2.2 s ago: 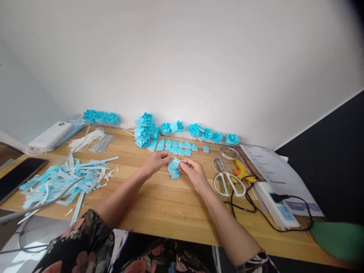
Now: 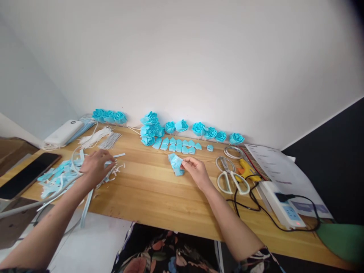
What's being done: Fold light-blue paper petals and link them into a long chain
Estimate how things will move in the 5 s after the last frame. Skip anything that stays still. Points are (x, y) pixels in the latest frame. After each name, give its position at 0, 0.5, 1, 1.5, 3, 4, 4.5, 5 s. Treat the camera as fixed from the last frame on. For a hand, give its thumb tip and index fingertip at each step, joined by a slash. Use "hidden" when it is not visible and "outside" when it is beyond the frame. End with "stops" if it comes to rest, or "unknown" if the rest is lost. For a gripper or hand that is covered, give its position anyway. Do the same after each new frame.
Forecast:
light-blue paper petal chain: (177, 168) (177, 168) (177, 168) (177, 168) (185, 163) (176, 154) (178, 155) (179, 155)
light-blue paper petal: (176, 162) (174, 160) (178, 162) (191, 151) (193, 149) (176, 144) hidden hidden
left hand: (116, 161)/(115, 160) (175, 164)/(176, 164) (176, 155)/(175, 161) (165, 154)/(165, 158) (183, 166)/(182, 168) (174, 150)/(175, 155) (176, 152)/(178, 156) (176, 153)/(180, 154)
right hand: (182, 162)/(181, 164) (178, 167)/(176, 170) (183, 161)/(182, 164) (195, 153)/(193, 153) (197, 153)/(197, 153) (183, 164)/(180, 165) (183, 165)/(181, 160) (184, 164)/(181, 159)

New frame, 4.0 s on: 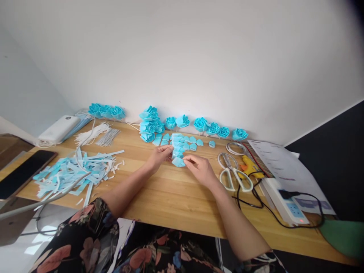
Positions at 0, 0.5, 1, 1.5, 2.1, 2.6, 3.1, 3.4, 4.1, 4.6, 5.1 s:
light-blue paper petal chain: (178, 152) (180, 153) (181, 153) (183, 151) (183, 150) (188, 152) (186, 151) (187, 151) (186, 153) stops
left hand: (175, 147)/(176, 152) (178, 149)/(180, 153) (178, 149)/(182, 151) (181, 156)/(182, 148) (180, 155)/(181, 147) (182, 158)/(184, 150) (181, 156)/(182, 146) (179, 152)/(181, 147) (184, 159)/(180, 162) stops
right hand: (185, 161)/(182, 162) (185, 162)/(182, 157) (186, 162)/(183, 156) (187, 161)/(184, 156) (188, 155)/(183, 156) (184, 160)/(183, 161) (186, 158)/(185, 162) (187, 157)/(187, 162) (185, 161)/(186, 164) (190, 156)/(188, 162) (189, 155)/(190, 163)

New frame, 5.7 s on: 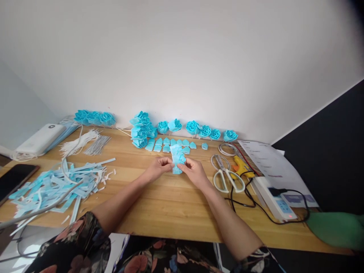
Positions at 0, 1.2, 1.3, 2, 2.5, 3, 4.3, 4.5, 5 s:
light-blue paper petal chain: (177, 159) (177, 162) (177, 162) (179, 163) (179, 164) (178, 169) (177, 174) (176, 169) (177, 171)
left hand: (176, 165)/(172, 168) (176, 163)/(173, 167) (175, 163)/(172, 166) (176, 163)/(173, 167) (175, 164)/(173, 168) (176, 163)/(173, 166) (174, 162)/(170, 165) stops
right hand: (178, 165)/(180, 168) (179, 164)/(184, 169) (179, 163)/(185, 170) (180, 162)/(182, 167) (184, 158)/(183, 165) (180, 162)/(183, 168) (182, 159)/(180, 164) (185, 157)/(179, 161) (185, 157)/(180, 163)

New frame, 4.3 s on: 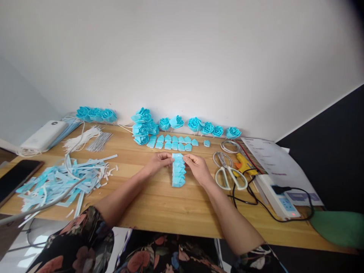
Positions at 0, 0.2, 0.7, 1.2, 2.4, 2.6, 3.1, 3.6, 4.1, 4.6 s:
light-blue paper petal chain: (179, 171) (178, 166) (179, 168) (179, 170) (179, 166) (179, 166) (180, 165) (180, 167) (178, 163) (180, 162)

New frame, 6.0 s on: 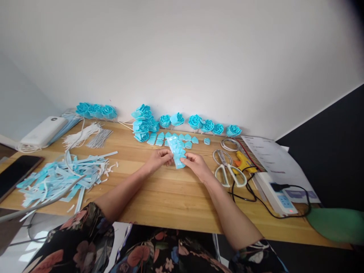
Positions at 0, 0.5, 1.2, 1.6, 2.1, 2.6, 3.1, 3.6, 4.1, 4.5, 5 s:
light-blue paper petal chain: (177, 152) (177, 154) (173, 172) stops
light-blue paper petal: (182, 145) (182, 145) (182, 145) (182, 145) (184, 148) (180, 162) (171, 150) (178, 160) (173, 159) (176, 155) (178, 157)
light-blue paper petal: (188, 146) (188, 146) (188, 146) (188, 146) (191, 146) (185, 165) (182, 162) (194, 183) stops
left hand: (176, 154)/(172, 160) (178, 161)/(173, 164) (163, 141)/(163, 151) (160, 139)/(160, 150) (168, 149)/(166, 156) (176, 155)/(179, 152) (170, 148)/(167, 152) (177, 156)/(173, 160) (175, 153)/(173, 156) (179, 158)/(173, 161) (178, 157)/(172, 161)
right hand: (181, 158)/(183, 163) (182, 157)/(185, 164) (181, 162)/(181, 167) (194, 152)/(191, 148) (194, 148)/(192, 149) (186, 159)/(185, 161) (188, 159)/(176, 155) (196, 164)/(188, 159) (177, 160)/(173, 149) (178, 159)/(177, 149) (185, 153)/(180, 152)

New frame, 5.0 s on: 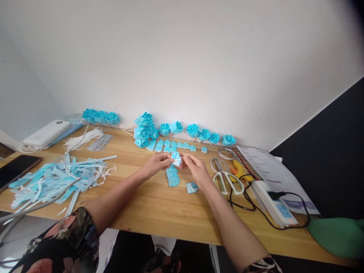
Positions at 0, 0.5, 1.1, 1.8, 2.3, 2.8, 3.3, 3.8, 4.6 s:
left hand: (176, 160)/(170, 165) (173, 156)/(170, 158) (174, 161)/(177, 161) (174, 162)/(177, 162) (171, 153)/(171, 152) (177, 161)/(172, 164) (174, 160)/(171, 163) (173, 159)/(173, 159) (174, 161)/(175, 162)
right hand: (183, 157)/(178, 157) (179, 161)/(179, 166) (179, 161)/(179, 165) (179, 162)/(178, 167) (181, 161)/(180, 166) (178, 163)/(180, 169) (179, 162)/(178, 166) (181, 160)/(179, 163) (179, 163)/(177, 166)

